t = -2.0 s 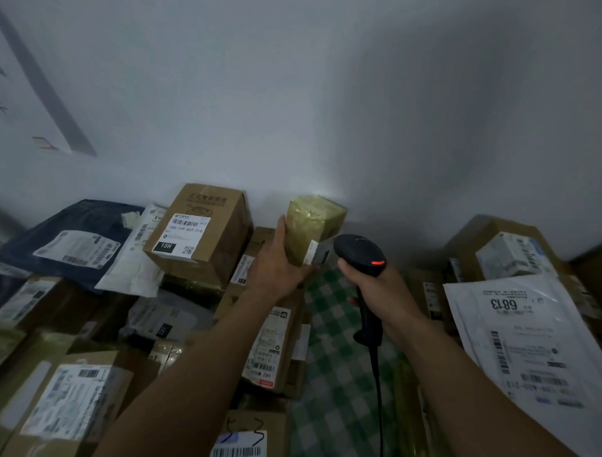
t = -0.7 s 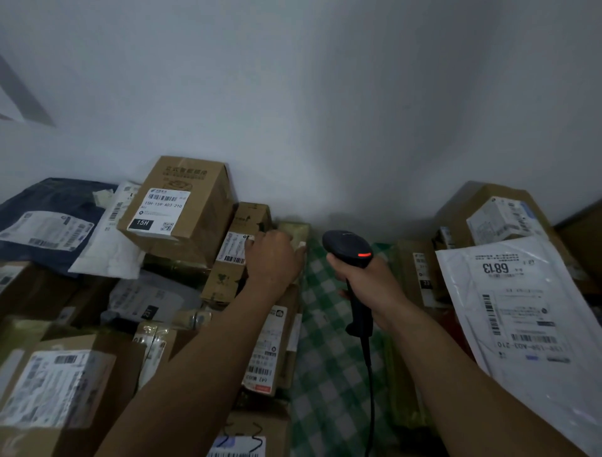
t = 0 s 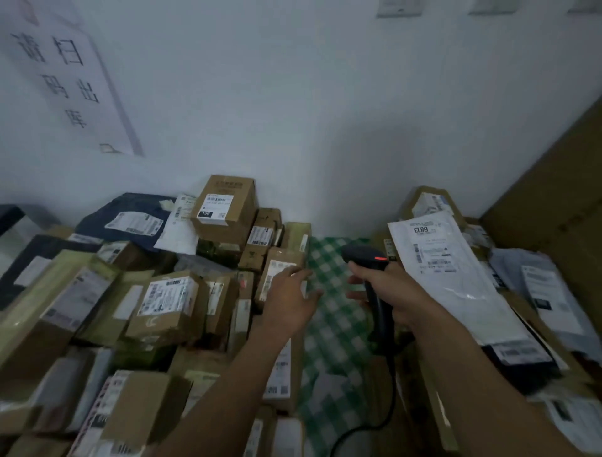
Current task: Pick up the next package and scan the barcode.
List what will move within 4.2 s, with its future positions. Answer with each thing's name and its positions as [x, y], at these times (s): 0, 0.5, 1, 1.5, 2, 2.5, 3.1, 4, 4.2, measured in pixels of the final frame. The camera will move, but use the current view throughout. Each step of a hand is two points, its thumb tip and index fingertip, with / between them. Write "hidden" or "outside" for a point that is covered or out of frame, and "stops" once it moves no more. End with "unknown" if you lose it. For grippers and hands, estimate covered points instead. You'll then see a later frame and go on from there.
black handheld barcode scanner: [371, 269] [468, 455] outside outside [436, 375] [377, 284] [399, 275] [377, 217] [361, 215]
brown cardboard box with large white label: hidden outside outside outside [348, 404] [275, 258] [295, 230] [285, 191] [298, 196]
left hand: [322, 289]/[313, 272] outside/[395, 424] outside outside [339, 396]/[282, 331] [259, 234]/[245, 218] [288, 216]/[254, 191] [279, 181]/[241, 166] [295, 190]/[271, 170]
right hand: [346, 264]/[346, 264] [432, 441]/[430, 443] outside outside [398, 370]/[397, 339] [342, 288]/[350, 287] [369, 279]/[369, 270] [352, 214]/[355, 220] [339, 210]/[342, 216]

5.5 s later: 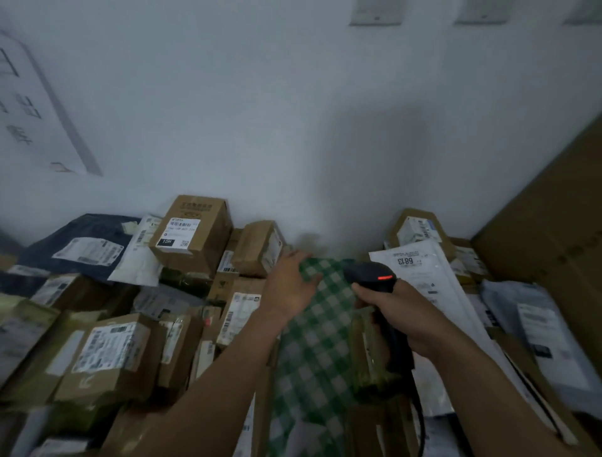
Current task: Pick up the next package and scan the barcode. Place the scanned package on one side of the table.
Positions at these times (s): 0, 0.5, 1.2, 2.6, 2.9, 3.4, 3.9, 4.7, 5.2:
black handheld barcode scanner: [374, 288] [519, 388] [571, 436] outside outside outside [311, 397] [512, 427] [583, 455]
white padded mailer: [435, 306] [428, 320] [444, 379] [352, 419] [340, 435] outside [214, 371] [251, 449] [251, 449]
black plastic mailer: outside outside outside outside outside outside outside outside [526, 431]
left hand: [322, 273]/[315, 256] [442, 342]/[424, 331] [405, 417]/[400, 393] [312, 393]/[307, 392] [299, 390]/[293, 389] [136, 376]/[123, 355] [230, 337]/[194, 312] [435, 345]/[420, 328] [455, 370]/[425, 315]
right hand: [352, 285]/[351, 288] [485, 372]/[480, 369] [528, 419]/[530, 422] outside outside outside [285, 397]/[286, 384] [478, 421]/[473, 416] [546, 439]/[540, 436]

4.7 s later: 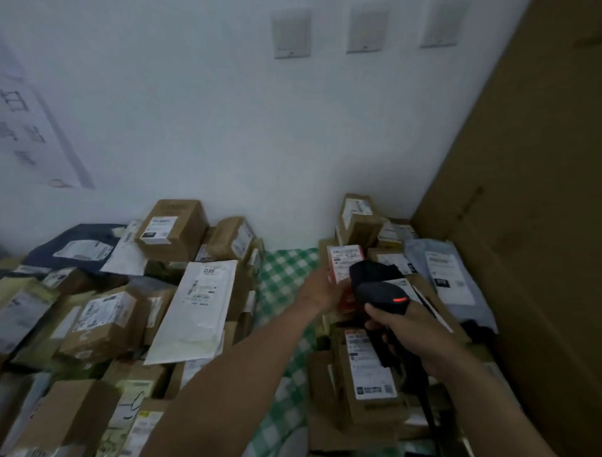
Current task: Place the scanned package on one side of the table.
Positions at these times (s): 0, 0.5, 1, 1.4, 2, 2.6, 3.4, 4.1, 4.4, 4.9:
black handheld barcode scanner: [387, 308] [435, 321] [442, 327] [408, 317] [316, 327] [315, 328] [250, 331] [338, 329] [411, 337] [422, 324]
black plastic mailer: [384, 287] [388, 307] [388, 305] [338, 265] [260, 273] [254, 277] [182, 318] [181, 324] [187, 323] [187, 323]
small red box: [344, 265] [344, 265] [344, 265] [344, 265] [344, 265] [344, 265] [344, 265] [344, 265] [351, 278] [349, 277]
left hand: [351, 277]/[346, 270] [373, 298]/[350, 261] [369, 305]/[367, 298] [312, 262]/[311, 248] [242, 253]/[256, 239] [238, 258]/[250, 243] [152, 316]/[156, 299] [248, 316]/[230, 311] [362, 300]/[359, 295] [346, 284]/[346, 291]
right hand: [364, 306]/[366, 309] [411, 315]/[412, 317] [418, 322]/[418, 318] [384, 318]/[388, 299] [290, 346]/[293, 318] [288, 345]/[290, 321] [225, 342]/[226, 333] [313, 333]/[317, 322] [386, 336]/[389, 327] [398, 321]/[402, 303]

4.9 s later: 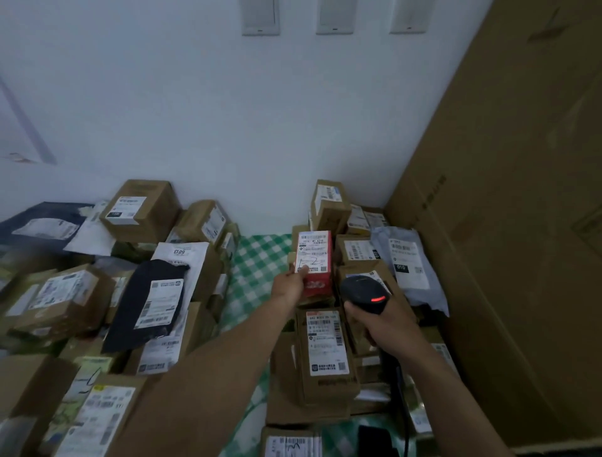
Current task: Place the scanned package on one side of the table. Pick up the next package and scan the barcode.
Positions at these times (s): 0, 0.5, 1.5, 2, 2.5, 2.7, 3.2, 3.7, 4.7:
black handheld barcode scanner: [368, 303] [340, 297] [277, 331] [275, 338] [277, 393] [269, 397] [264, 401] [258, 425] [308, 426]
small red box: [313, 261] [291, 288] [228, 310] [226, 323] [232, 416] [231, 433] [229, 420] outside outside
small brown box with blue-marked, handwritten label: [291, 444] [291, 444] [291, 444] [291, 444] [291, 444] [291, 444] [291, 444] [291, 444] outside
left hand: [306, 267]/[307, 274] [301, 319]/[280, 293] [242, 327]/[218, 307] [237, 340]/[215, 317] [234, 434]/[201, 407] [231, 448]/[206, 412] [249, 429]/[229, 397] outside outside/[282, 447]
right hand: [345, 300]/[352, 284] [316, 292]/[323, 277] [249, 336]/[251, 327] [247, 343]/[249, 331] [253, 403]/[255, 392] [247, 407]/[249, 401] [243, 410]/[246, 409] [236, 436]/[238, 436] [284, 432]/[288, 416]

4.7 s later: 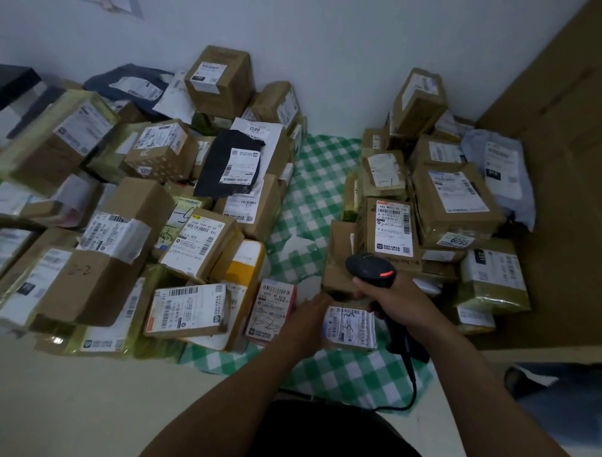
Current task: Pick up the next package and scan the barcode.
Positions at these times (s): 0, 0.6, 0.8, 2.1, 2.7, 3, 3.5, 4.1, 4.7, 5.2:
black handheld barcode scanner: [374, 281] [376, 263] [389, 247] [368, 240] [376, 240] [368, 241] [353, 233] [358, 219] [432, 237] [403, 226]
small brown box with blue-marked, handwritten label: [347, 325] [337, 283] [340, 259] [314, 208] [312, 225] [307, 243] [298, 242] [282, 232] stops
brown box with orange-marked label: [391, 232] [391, 232] [391, 232] [391, 232] [391, 232] [391, 232] [391, 232] [391, 232] [391, 225] [352, 218]
left hand: [335, 343]/[336, 303] [324, 312]/[307, 246] [327, 280]/[313, 235] [320, 229]/[286, 184] [306, 239]/[274, 199] [309, 246]/[294, 215] [312, 254]/[291, 227] [296, 245]/[281, 220] [391, 236]/[385, 224] [344, 233]/[338, 218]
right hand: [353, 279]/[356, 271] [351, 273]/[361, 245] [360, 256]/[371, 234] [344, 243]/[345, 231] [353, 245]/[355, 230] [346, 246]/[349, 227] [333, 237]/[337, 237] [339, 221]/[341, 219] [409, 237]/[413, 241] [380, 224]/[383, 230]

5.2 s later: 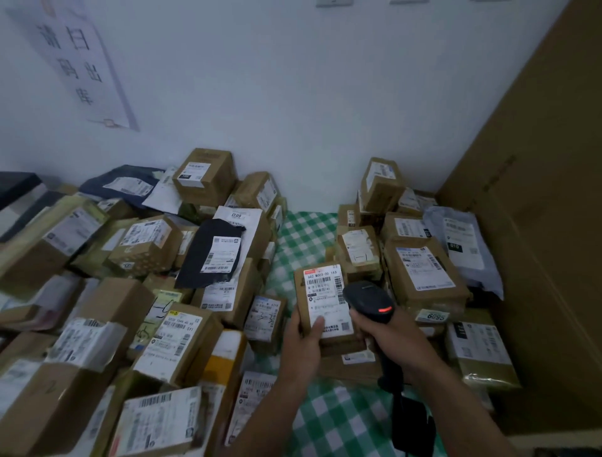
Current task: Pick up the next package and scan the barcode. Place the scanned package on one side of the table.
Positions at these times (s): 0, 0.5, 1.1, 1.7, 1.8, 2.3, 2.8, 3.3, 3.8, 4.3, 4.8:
black handheld barcode scanner: [373, 312] [343, 257] [332, 254] [343, 253] [344, 256] [336, 260] [348, 269] [373, 314] [371, 325] [356, 272] [346, 266]
brown box with orange-marked label: [326, 303] [292, 247] [285, 247] [290, 240] [292, 238] [284, 259] [279, 257] [281, 264] [281, 264] hidden hidden
flat square cardboard box: [350, 363] [350, 363] [350, 363] [350, 363] [350, 363] [350, 363] [350, 363] [349, 340] [326, 320] [307, 257] [294, 250]
left hand: [321, 318]/[314, 302] [292, 261]/[272, 244] [287, 260]/[259, 246] [286, 252]/[274, 237] [286, 248]/[277, 235] [290, 279]/[271, 249] [294, 280]/[286, 258] [337, 343]/[321, 340] [314, 334]/[296, 310] [297, 277]/[269, 257] [288, 268]/[257, 249]
right hand: [350, 311]/[354, 317] [320, 257]/[319, 252] [306, 256]/[308, 260] [321, 254]/[323, 253] [322, 258]/[323, 256] [318, 261]/[320, 259] [331, 269]/[332, 273] [353, 314]/[355, 316] [351, 325]/[352, 321] [333, 274]/[333, 275] [322, 267]/[323, 264]

